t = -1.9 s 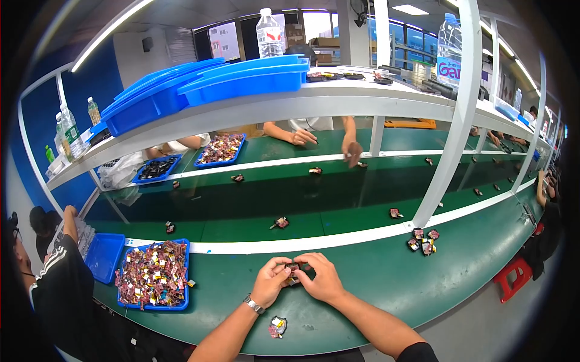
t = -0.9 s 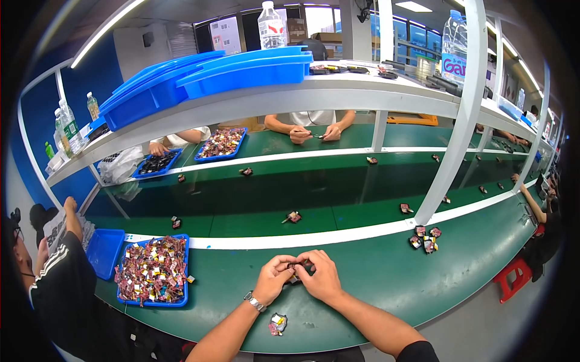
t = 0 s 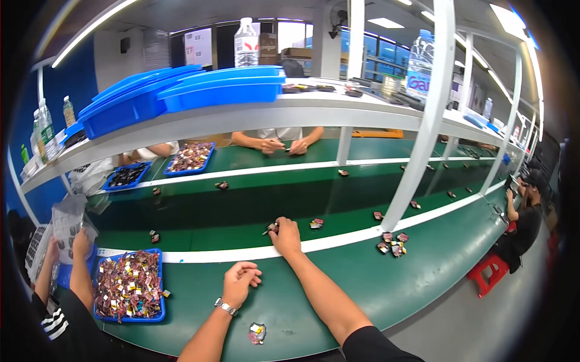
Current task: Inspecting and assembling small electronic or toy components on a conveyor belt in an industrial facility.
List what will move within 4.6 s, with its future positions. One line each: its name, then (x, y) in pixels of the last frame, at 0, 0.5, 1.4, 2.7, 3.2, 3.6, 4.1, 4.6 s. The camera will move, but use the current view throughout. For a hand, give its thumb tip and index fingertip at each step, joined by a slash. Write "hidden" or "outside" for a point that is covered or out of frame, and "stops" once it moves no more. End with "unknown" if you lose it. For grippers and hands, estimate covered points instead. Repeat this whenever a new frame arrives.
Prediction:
small black component with pink circuit board: (273, 228) (254, 288) (259, 276) (264, 276) (266, 275) (271, 277) stops
left hand: (252, 271)/(255, 267) (258, 271)/(272, 277) (262, 277)/(267, 267) (264, 278)/(268, 270) (268, 283)/(270, 270) (266, 279)/(271, 271) (260, 276)/(265, 268) (261, 277)/(265, 269)
right hand: (273, 232)/(279, 221) (278, 288)/(273, 275) (273, 279)/(273, 271) (278, 284)/(271, 278) (274, 282)/(272, 278) (275, 286)/(272, 282) (271, 283)/(268, 277) (269, 283)/(266, 277)

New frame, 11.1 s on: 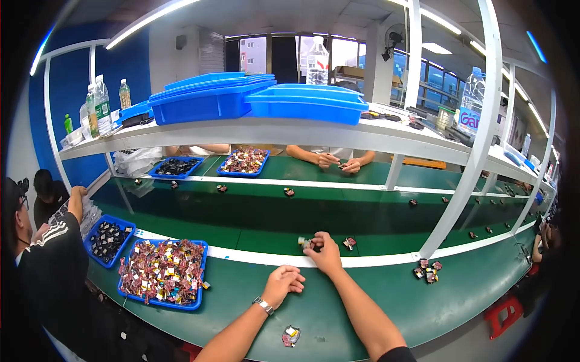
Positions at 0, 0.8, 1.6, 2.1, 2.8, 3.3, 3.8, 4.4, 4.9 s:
small black component with pink circuit board: (308, 244) (313, 282) stops
left hand: (295, 273)/(300, 273) (302, 282)/(309, 275) (307, 289)/(312, 275) (305, 284)/(311, 277) stops
right hand: (308, 251)/(320, 237) (312, 286)/(310, 278) (314, 287)/(313, 284) (313, 289)/(311, 284) (312, 290)/(309, 284) (311, 291)/(308, 284) (311, 290)/(308, 283) (314, 289)/(314, 283) (315, 285)/(316, 280)

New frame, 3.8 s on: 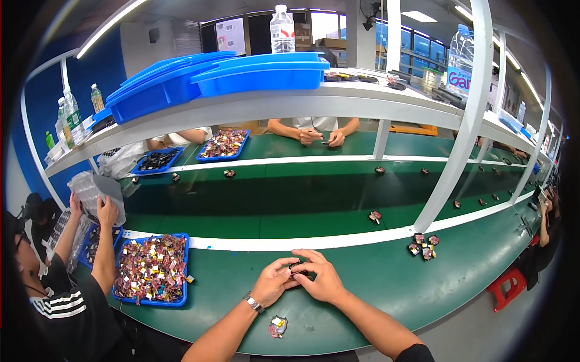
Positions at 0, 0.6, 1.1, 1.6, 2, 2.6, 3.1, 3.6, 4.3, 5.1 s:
small black component with pink circuit board: (294, 271) (294, 271) (295, 270) (293, 272) (291, 268) (292, 272) (332, 225) (338, 226) stops
small component with pink board and yellow-silver battery: (278, 327) (278, 327) (278, 327) (278, 327) (278, 327) (278, 327) (278, 327) (278, 327) (299, 265) (287, 270)
left hand: (289, 269)/(296, 260) (288, 269)/(295, 260) (290, 270)/(297, 260) (289, 269)/(296, 261) (287, 269)/(293, 260) (289, 266)/(292, 259) (274, 255)/(276, 250) (277, 258)/(280, 256) (288, 265)/(296, 257) (280, 259)/(293, 256)
right hand: (297, 276)/(293, 269) (300, 274)/(299, 268) (301, 271)/(301, 265) (299, 272)/(297, 267) (298, 275)/(295, 268) (298, 269)/(295, 259) (335, 225)/(339, 218) (292, 333)/(270, 316) (295, 271)/(300, 255) (301, 271)/(292, 261)

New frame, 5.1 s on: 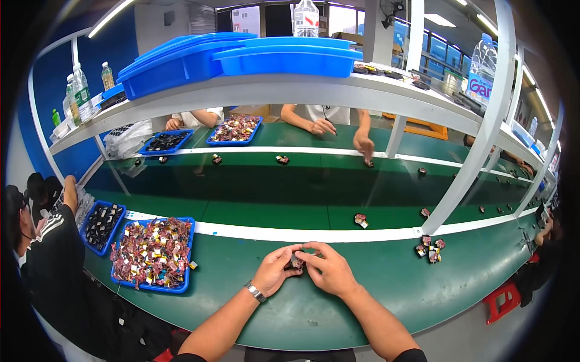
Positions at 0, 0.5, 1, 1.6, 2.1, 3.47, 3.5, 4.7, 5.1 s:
left hand: (289, 249)/(301, 247) (298, 261)/(303, 248) (298, 266)/(303, 257) (301, 267)/(307, 257) (296, 263)/(302, 254) (296, 262)/(300, 253) (295, 262)/(300, 253) (295, 259)/(299, 253) (294, 257)/(300, 250)
right hand: (309, 263)/(302, 253) (307, 269)/(308, 263) (307, 275)/(305, 270) (308, 273)/(306, 270) (304, 269)/(304, 264) (303, 269)/(299, 261) (302, 269)/(299, 261) (303, 270)/(299, 259) (309, 265)/(306, 259)

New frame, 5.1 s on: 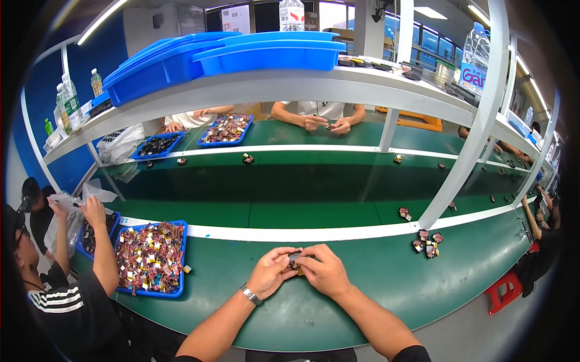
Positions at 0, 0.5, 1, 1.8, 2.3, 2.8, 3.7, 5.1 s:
small component with pink board and yellow-silver battery: (295, 261) (293, 262) (295, 262) (297, 263) (293, 264) (324, 226) (337, 211) (337, 211)
left hand: (287, 257)/(293, 250) (286, 257)/(292, 251) (289, 258)/(292, 251) (293, 262)/(296, 253) (292, 265)/(293, 253) (284, 256)/(287, 248) (287, 253)/(291, 251) (279, 271)/(282, 269)
right hand: (302, 265)/(299, 259) (302, 263)/(299, 255) (301, 262)/(299, 253) (299, 259)/(300, 253) (299, 261)/(300, 253) (323, 224)/(325, 219) outside (413, 251)/(422, 242)

